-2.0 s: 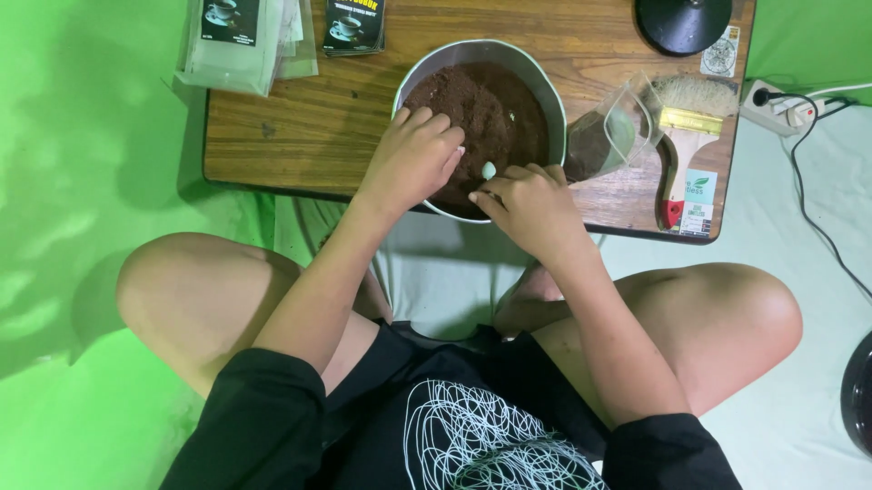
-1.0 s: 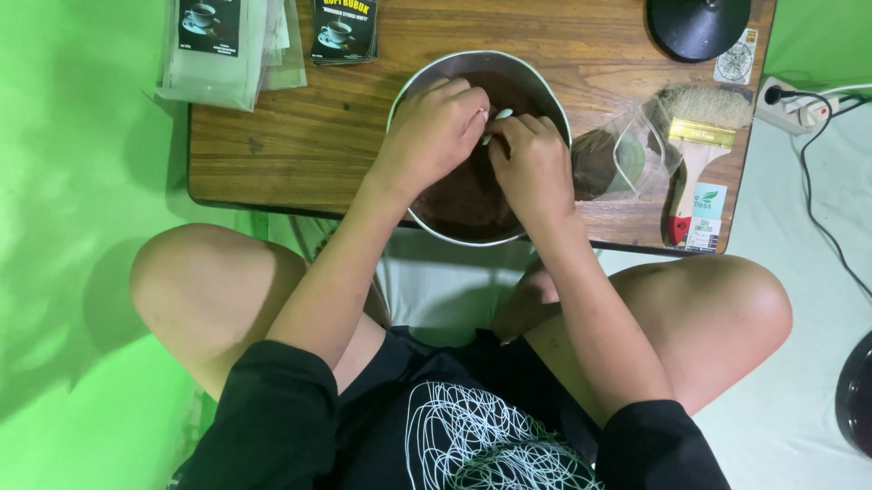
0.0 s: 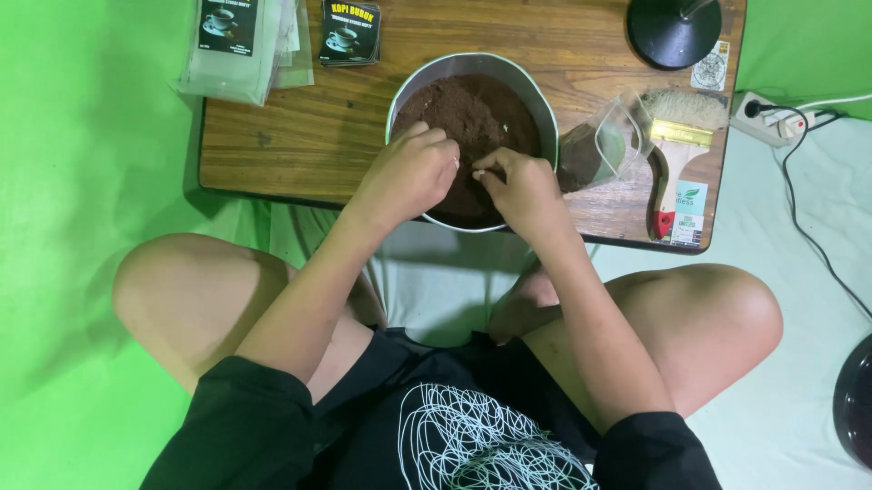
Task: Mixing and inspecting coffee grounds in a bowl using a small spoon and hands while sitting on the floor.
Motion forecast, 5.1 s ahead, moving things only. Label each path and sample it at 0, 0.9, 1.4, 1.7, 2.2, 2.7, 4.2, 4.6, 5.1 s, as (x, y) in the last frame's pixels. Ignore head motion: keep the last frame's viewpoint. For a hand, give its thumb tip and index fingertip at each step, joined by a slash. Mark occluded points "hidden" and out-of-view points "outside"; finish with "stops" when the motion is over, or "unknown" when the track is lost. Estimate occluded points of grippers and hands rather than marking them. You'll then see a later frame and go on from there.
small white plastic spoon: (455, 162) (464, 166) (462, 156) (466, 146) (469, 146) (463, 143) hidden hidden hidden
small pale green plastic spoon: (480, 173) (472, 180) (470, 172) (473, 163) (475, 162) (472, 160) (494, 143) (482, 136) (486, 99)
left hand: (455, 157)/(443, 172) (458, 158)/(450, 175) (457, 150)/(448, 163) (460, 141)/(453, 150) (464, 140)/(453, 150) (463, 141)/(449, 150) (460, 137)/(450, 146) (461, 136)/(459, 144) (460, 110)/(461, 111)
right hand: (485, 179)/(479, 173) (476, 188)/(473, 179) (473, 179)/(472, 170) (476, 168)/(475, 159) (478, 168)/(479, 159) (478, 168)/(473, 159) (494, 142)/(493, 140) (489, 144)/(484, 137) (494, 109)/(486, 97)

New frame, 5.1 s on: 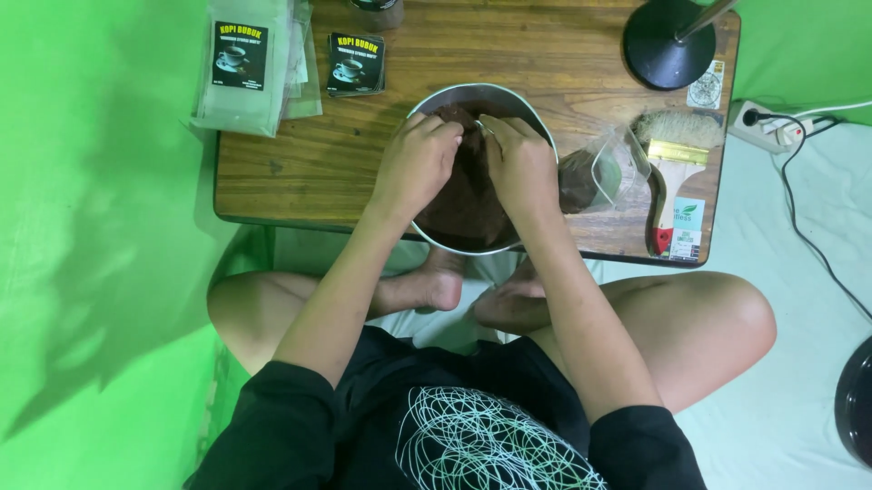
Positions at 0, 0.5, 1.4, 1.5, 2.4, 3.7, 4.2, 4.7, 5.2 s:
small pale green plastic spoon: (481, 127) (479, 134) (476, 146) (483, 133) hidden hidden hidden (489, 182) (493, 174)
left hand: (456, 137)/(458, 137) (448, 171)/(443, 174) (462, 136)/(462, 139) (455, 138)/(458, 136) (458, 155)/(456, 156) (465, 156)/(465, 156) (453, 179)/(445, 188) (464, 182)/(453, 193) (473, 172)/(461, 181)
right hand: (489, 136)/(481, 124) (502, 169)/(501, 169) (485, 153)/(477, 140) (487, 150)/(480, 135) (489, 162)/(482, 145) (491, 169)/(487, 156) (499, 186)/(495, 184) (491, 188)/(495, 184) (492, 180)/(493, 176)

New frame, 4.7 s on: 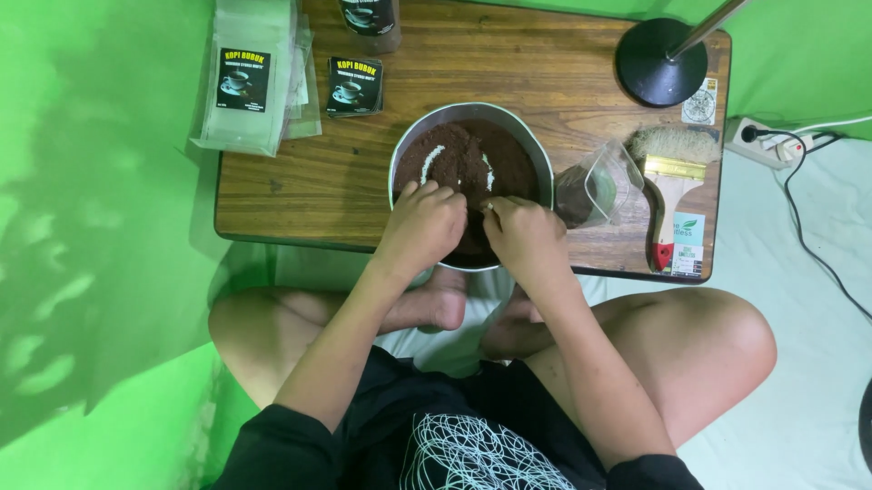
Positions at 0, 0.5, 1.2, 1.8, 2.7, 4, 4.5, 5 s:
small pale green plastic spoon: (486, 208) (490, 200) (483, 196) (486, 195) (486, 199) (481, 201) (483, 171) (479, 211)
left hand: (462, 209)/(451, 219) (471, 199)/(459, 207) (469, 191)/(458, 203) (465, 185)/(457, 191) (465, 195)/(459, 199) (462, 194)/(453, 201) (467, 164)/(456, 171) (463, 202)/(447, 207)
right hand: (488, 214)/(492, 210) (490, 206)/(491, 201) (481, 204)/(482, 199) (485, 200)/(485, 200) (485, 207)/(485, 205) (481, 205)/(484, 206) (486, 179)/(480, 166) (483, 211)/(477, 208)

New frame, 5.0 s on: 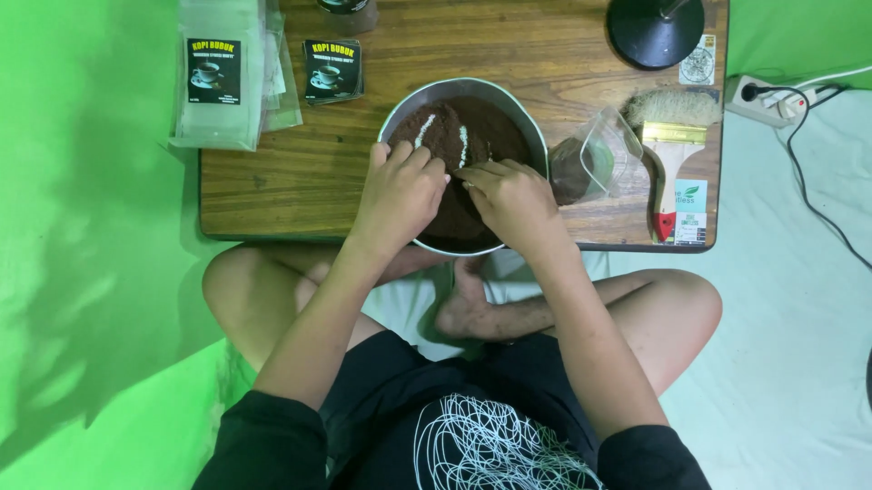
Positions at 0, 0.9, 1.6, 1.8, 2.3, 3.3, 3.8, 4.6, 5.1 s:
small white plastic spoon: hidden (446, 113) (452, 189) (435, 203) (441, 167) (434, 161) (435, 160) (440, 156) (445, 136)
small pale green plastic spoon: (466, 184) (459, 126) (475, 187) (473, 201) (471, 170) (465, 169) (466, 167) (460, 172) (465, 146)
left hand: (450, 175)/(433, 181) (446, 127)/(445, 124) (453, 186)/(439, 197) (433, 200)/(425, 208) (443, 164)/(433, 176) (433, 157)/(435, 159) (434, 159)/(437, 158) (433, 158)/(433, 160) (438, 133)/(437, 139)
right hand: (470, 184)/(464, 180) (474, 141)/(462, 116) (475, 193)/(474, 189) (473, 206)/(472, 205) (474, 168)/(465, 164) (465, 170)/(456, 162) (463, 171)/(458, 167) (461, 174)/(455, 169) (468, 151)/(460, 131)

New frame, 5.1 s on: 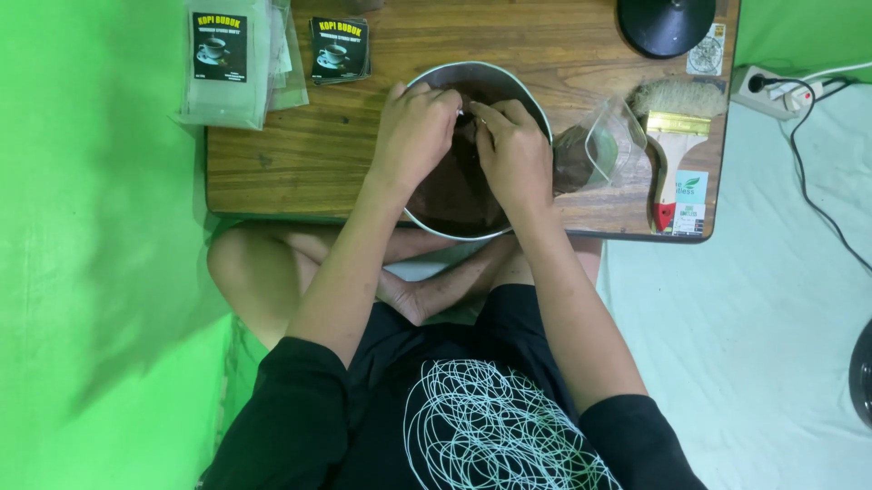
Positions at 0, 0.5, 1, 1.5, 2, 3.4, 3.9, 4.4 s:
small white plastic spoon: (459, 112) (440, 163) (464, 170) (457, 99) (426, 147) (459, 103) (457, 119) (455, 137)
small pale green plastic spoon: (480, 121) (486, 143) (492, 163) (471, 115) (487, 172) hidden (497, 181) (485, 166)
left hand: (452, 108)/(451, 115) (441, 161)/(431, 164) (466, 173)/(452, 182) (454, 96)/(453, 97) (434, 158)/(430, 159) (465, 122)/(464, 116) (456, 165)/(441, 175) (458, 135)/(453, 143)
right hand: (483, 126)/(475, 106) (494, 163)/(491, 158) (490, 175)/(494, 167) (479, 122)/(468, 101) (493, 171)/(486, 167) (492, 133)/(486, 120) (494, 187)/(497, 186) (486, 170)/(485, 167)

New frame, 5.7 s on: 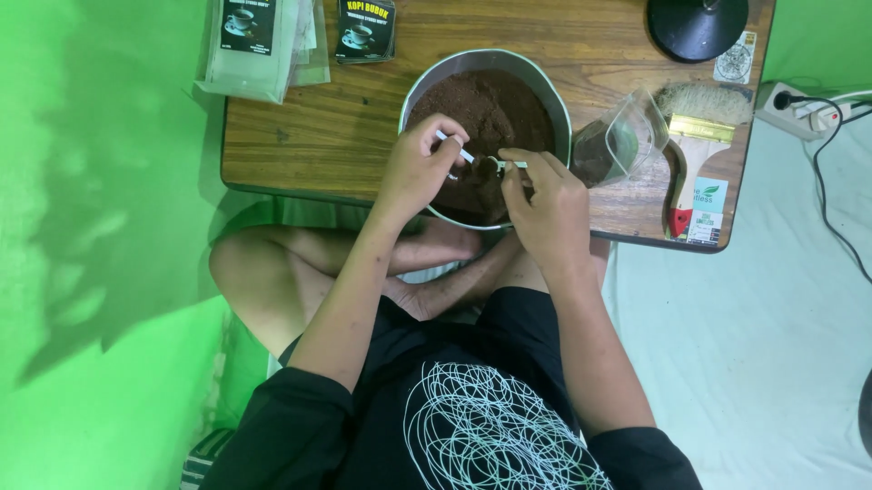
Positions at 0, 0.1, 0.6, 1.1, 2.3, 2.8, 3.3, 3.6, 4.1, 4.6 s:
small white plastic spoon: (456, 147) (454, 145) (453, 149) (448, 146) (619, 139) (503, 148) (459, 159) (459, 158) (461, 157) (446, 143)
small pale green plastic spoon: (510, 165) (512, 163) (501, 167) (498, 198) hidden (467, 197) stops
clear plastic pouch partly filled with coffee grounds: (616, 142) (616, 142) (616, 142) (616, 142) (611, 162) (630, 153) (623, 160) (598, 153) (605, 149) (608, 160)
left hand: (461, 145)/(472, 144) (457, 144)/(469, 142) (455, 145)/(466, 144) (451, 141)/(461, 141) (623, 132)/(629, 133) (496, 143)/(512, 146) (461, 155)/(470, 157) (462, 155)/(469, 157) (465, 153)/(473, 155) (449, 144)/(456, 140)
right hand: (515, 168)/(504, 159) (518, 166)/(507, 156) (506, 171)/(494, 160) (507, 197)/(493, 193) (568, 170)/(630, 110) (586, 162)/(656, 102) (587, 175)/(674, 101) (554, 159)/(610, 114) (560, 169)/(642, 102) (579, 232)/(608, 239)

